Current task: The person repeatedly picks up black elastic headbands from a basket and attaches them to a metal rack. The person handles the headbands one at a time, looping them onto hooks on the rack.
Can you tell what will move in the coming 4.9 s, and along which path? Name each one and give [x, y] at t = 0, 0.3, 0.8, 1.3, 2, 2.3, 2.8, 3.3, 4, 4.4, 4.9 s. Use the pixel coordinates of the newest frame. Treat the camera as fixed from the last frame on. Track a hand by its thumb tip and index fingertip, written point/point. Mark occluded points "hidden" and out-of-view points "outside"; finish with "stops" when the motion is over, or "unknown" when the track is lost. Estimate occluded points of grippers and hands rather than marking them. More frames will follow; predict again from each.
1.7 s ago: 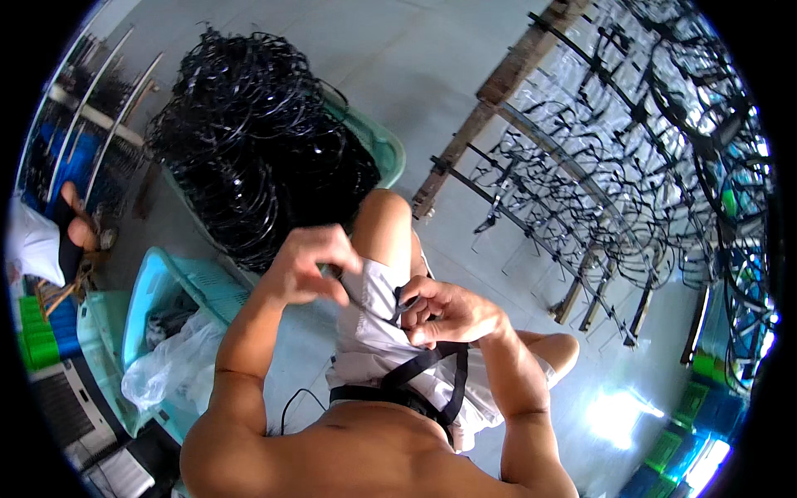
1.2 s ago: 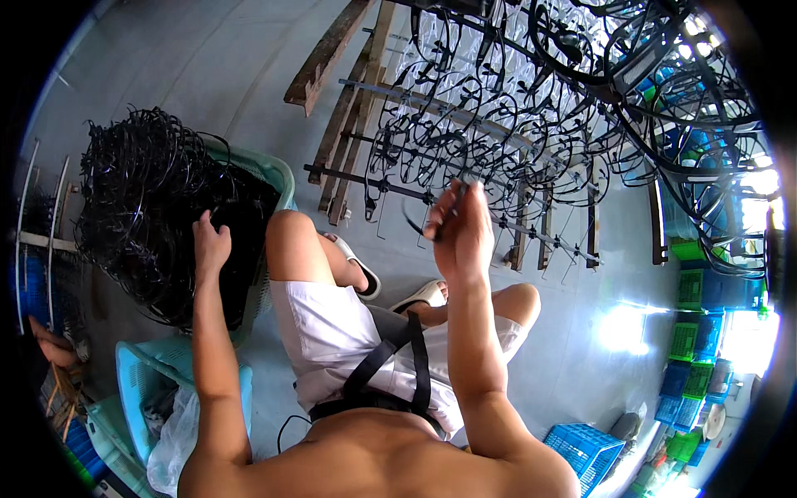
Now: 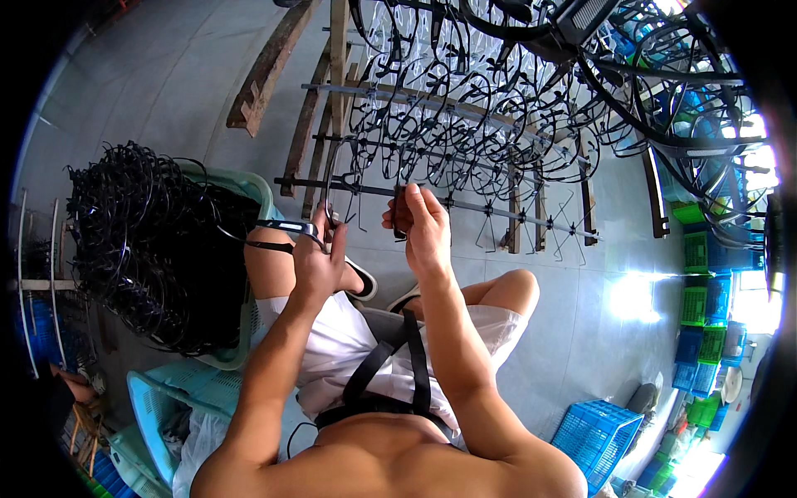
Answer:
black plastic headband-like frame: [274, 232] [279, 232] [281, 230] [387, 301] [554, 252] [446, 213] [441, 204] [443, 199] [441, 208] [439, 227] [445, 221]
left hand: [343, 227]/[328, 204] [343, 222]/[325, 198] [341, 225]/[324, 201] [370, 319]/[374, 324] [393, 233]/[398, 233] [404, 232]/[393, 216] [403, 238]/[395, 219] [404, 233]/[396, 216] [400, 231]/[390, 208] [405, 227]/[392, 205] [397, 236]/[390, 214]
right hand: [414, 186]/[398, 199] [407, 198]/[393, 209] [413, 188]/[401, 192] [374, 326]/[409, 258] [572, 299]/[554, 279] [450, 176]/[439, 180] [444, 175]/[437, 179] [448, 167]/[438, 169] [450, 179]/[438, 182] [447, 199]/[436, 203] [467, 183]/[471, 181]

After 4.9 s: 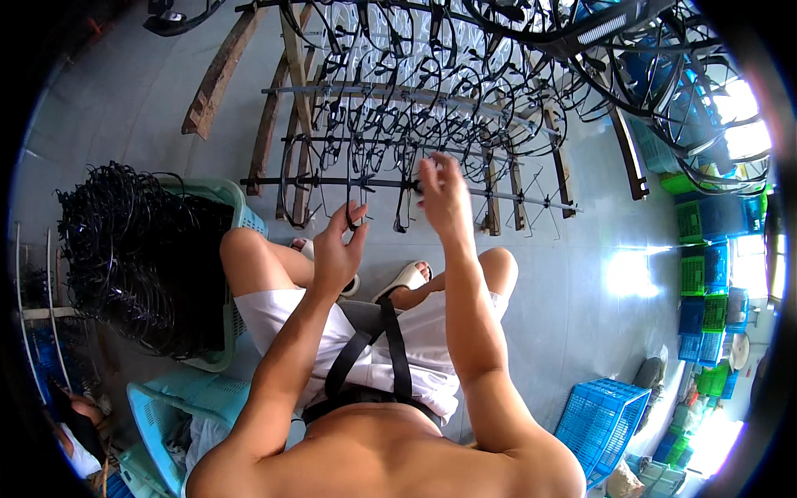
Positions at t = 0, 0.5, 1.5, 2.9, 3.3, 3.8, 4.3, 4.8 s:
black plastic headband-like frame: hidden hidden [295, 303] [450, 188] [447, 195] [443, 200] [444, 205] [449, 205]
black plastic headband-like frame: hidden hidden hidden hidden [258, 286] [281, 279] [285, 274] [315, 307]
left hand: [362, 223]/[352, 203] [378, 229]/[366, 203] [247, 283]/[244, 271] [202, 234]/[214, 239] [285, 226]/[268, 198] [307, 213]/[291, 194] [304, 205]/[289, 187] [303, 256]/[276, 219]
right hand: [424, 163]/[431, 162] [429, 138]/[423, 145] [290, 312]/[286, 296] [456, 163]/[452, 162] [456, 172]/[453, 172] [454, 178]/[451, 182] [456, 178]/[452, 185] [408, 222]/[409, 208]

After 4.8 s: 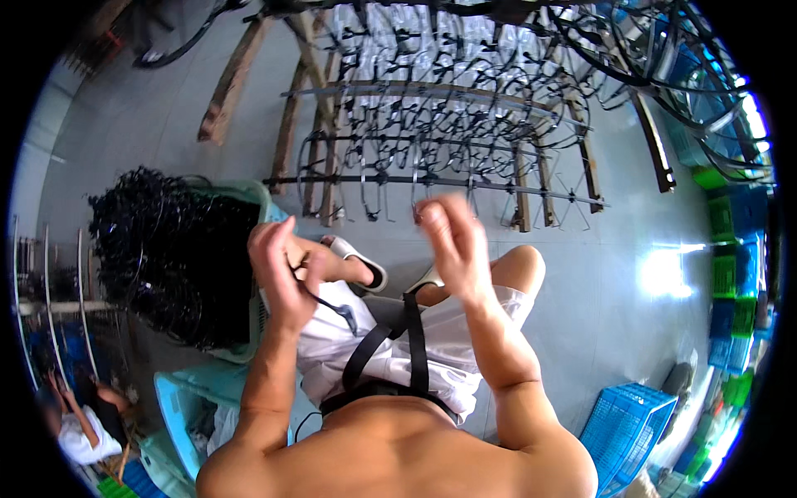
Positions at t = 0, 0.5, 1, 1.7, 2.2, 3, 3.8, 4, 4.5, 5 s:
black plastic headband-like frame: [329, 303] [543, 262] [502, 192] [505, 203] [504, 199] hidden hidden [518, 200] stops
black plastic headband-like frame: hidden hidden hidden hidden hidden hidden [577, 179] [617, 186] [544, 194] [550, 203]
left hand: [316, 253]/[289, 219] [333, 248]/[294, 208] [319, 213]/[313, 207] [318, 206]/[313, 202] [321, 218]/[316, 205] [276, 230]/[277, 237] [238, 250]/[217, 242] [235, 240]/[223, 234] [237, 247]/[231, 246] [218, 225]/[223, 229]
right hand: [418, 219]/[421, 205] [543, 254]/[534, 233] [508, 161]/[505, 160] [515, 182]/[508, 187] [515, 164]/[505, 168] [401, 261]/[402, 242] [639, 225]/[602, 198] [649, 198]/[633, 189] [553, 165]/[547, 175] [561, 180]/[552, 186]

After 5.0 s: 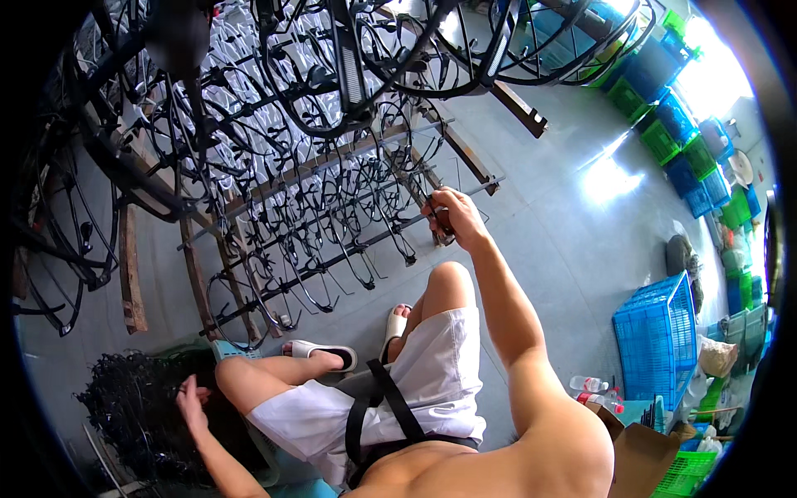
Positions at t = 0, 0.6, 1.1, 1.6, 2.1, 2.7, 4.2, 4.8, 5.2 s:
black plastic headband-like frame: [437, 218] [435, 222] [433, 220] [433, 220] [435, 223] [402, 243] hidden hidden hidden
black plastic headband-like frame: hidden [237, 410] [323, 335] [314, 332] [315, 332] [328, 350] [460, 197] stops
black plastic headband-like frame: hidden [241, 417] [327, 345] [319, 345] [319, 345] [328, 362] [401, 311] [470, 273] [473, 260]
left hand: [189, 378]/[194, 380] [284, 375]/[272, 355] [367, 281]/[348, 268] [355, 271]/[335, 259] [355, 274]/[334, 259] [384, 324]/[370, 304] [444, 267]/[426, 245] [442, 230]/[434, 233] [446, 236]/[429, 223]
right hand: [436, 192]/[431, 202] [428, 189]/[424, 198] [431, 197]/[426, 207] [434, 204]/[428, 214] [436, 200]/[427, 213] [422, 263]/[418, 247] [478, 169]/[474, 173] [458, 178]/[455, 182] [463, 186]/[461, 191]

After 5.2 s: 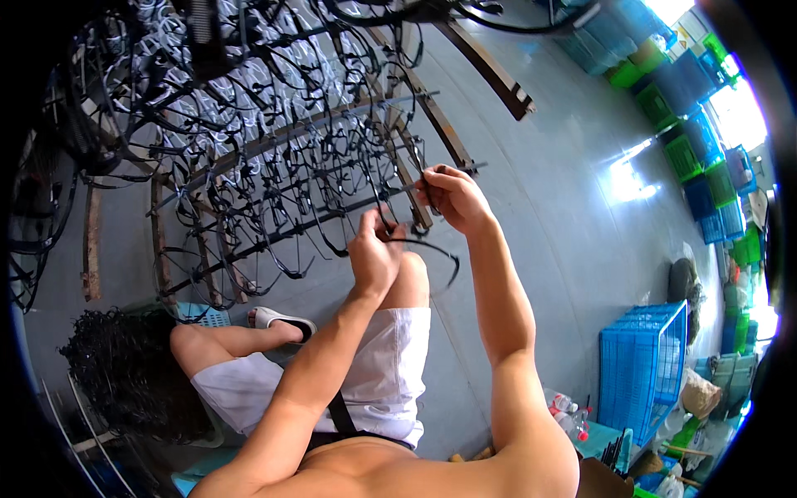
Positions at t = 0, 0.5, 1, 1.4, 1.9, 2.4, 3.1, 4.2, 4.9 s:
black plastic headband-like frame: [430, 258] [426, 238] [425, 318] [311, 356] [427, 201] [449, 168] stops
left hand: [402, 227]/[384, 210] [399, 227]/[383, 212] [406, 353]/[404, 347] [332, 414]/[334, 399] [221, 332]/[202, 317] [199, 316]/[195, 302] [193, 311]/[190, 302] [154, 342]/[150, 342] [106, 362]/[86, 355]
right hand: [429, 172]/[426, 177] [437, 173]/[430, 179] [431, 159]/[439, 179] [375, 329]/[369, 319] [486, 230]/[465, 243] [475, 148]/[462, 163] [463, 199]/[456, 187] [236, 367]/[224, 355] [147, 376]/[146, 368]

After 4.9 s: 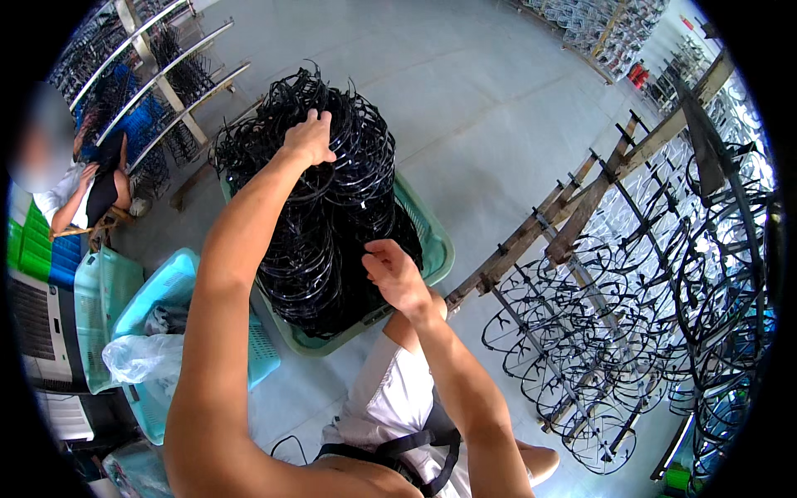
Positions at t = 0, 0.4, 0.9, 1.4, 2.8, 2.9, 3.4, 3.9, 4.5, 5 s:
bunch of black headband-like frames: [318, 156] [356, 212] [437, 379] [511, 446] [529, 425] [528, 424] [536, 421] [539, 421] [553, 460] [530, 427]
black plastic headband-like frame: hidden hidden hidden [556, 493] [606, 441] [607, 439] [609, 447] [608, 449] [616, 465] hidden
black plastic headband-like frame: hidden hidden hidden hidden hidden hidden hidden hidden [554, 475] [605, 442]
left hand: [331, 157]/[324, 116] [380, 202]/[367, 202] [421, 358]/[435, 359] [528, 461]/[549, 451] [559, 427]/[562, 426] [558, 427]/[562, 425] [567, 424]/[569, 420] [566, 426]/[568, 422] [573, 459]/[568, 461] [561, 437]/[572, 424]
right hand: [367, 260]/[369, 249] [356, 252]/[374, 226] [483, 384]/[494, 364] [545, 485]/[547, 472] [611, 434]/[606, 428] [613, 433]/[608, 426] [603, 447]/[603, 439] [594, 454]/[598, 447] [560, 479]/[564, 465] [607, 444]/[611, 435]

